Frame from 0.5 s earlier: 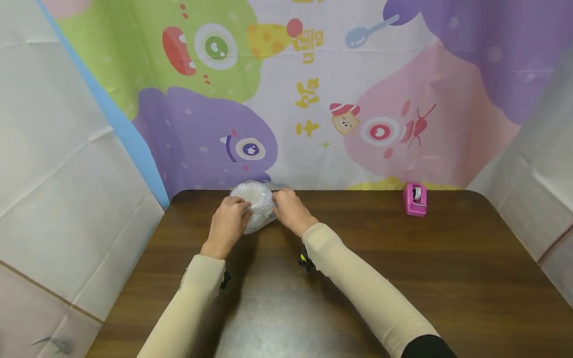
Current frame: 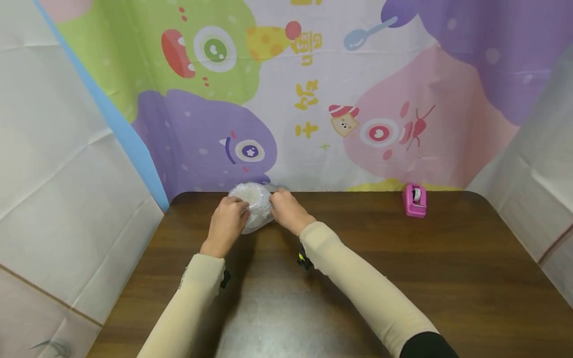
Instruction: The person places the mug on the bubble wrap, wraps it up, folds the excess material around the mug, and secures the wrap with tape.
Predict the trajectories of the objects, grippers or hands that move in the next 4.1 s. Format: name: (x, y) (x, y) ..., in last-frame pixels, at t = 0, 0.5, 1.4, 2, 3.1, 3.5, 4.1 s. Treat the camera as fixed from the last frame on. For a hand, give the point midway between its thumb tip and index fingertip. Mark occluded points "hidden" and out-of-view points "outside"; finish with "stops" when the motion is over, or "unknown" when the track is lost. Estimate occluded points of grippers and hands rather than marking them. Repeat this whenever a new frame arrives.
bubble-wrapped mug: (252, 207) (249, 206) (245, 204) (244, 203) (243, 202) stops
left hand: (248, 208) (246, 206) (242, 204) (241, 203) stops

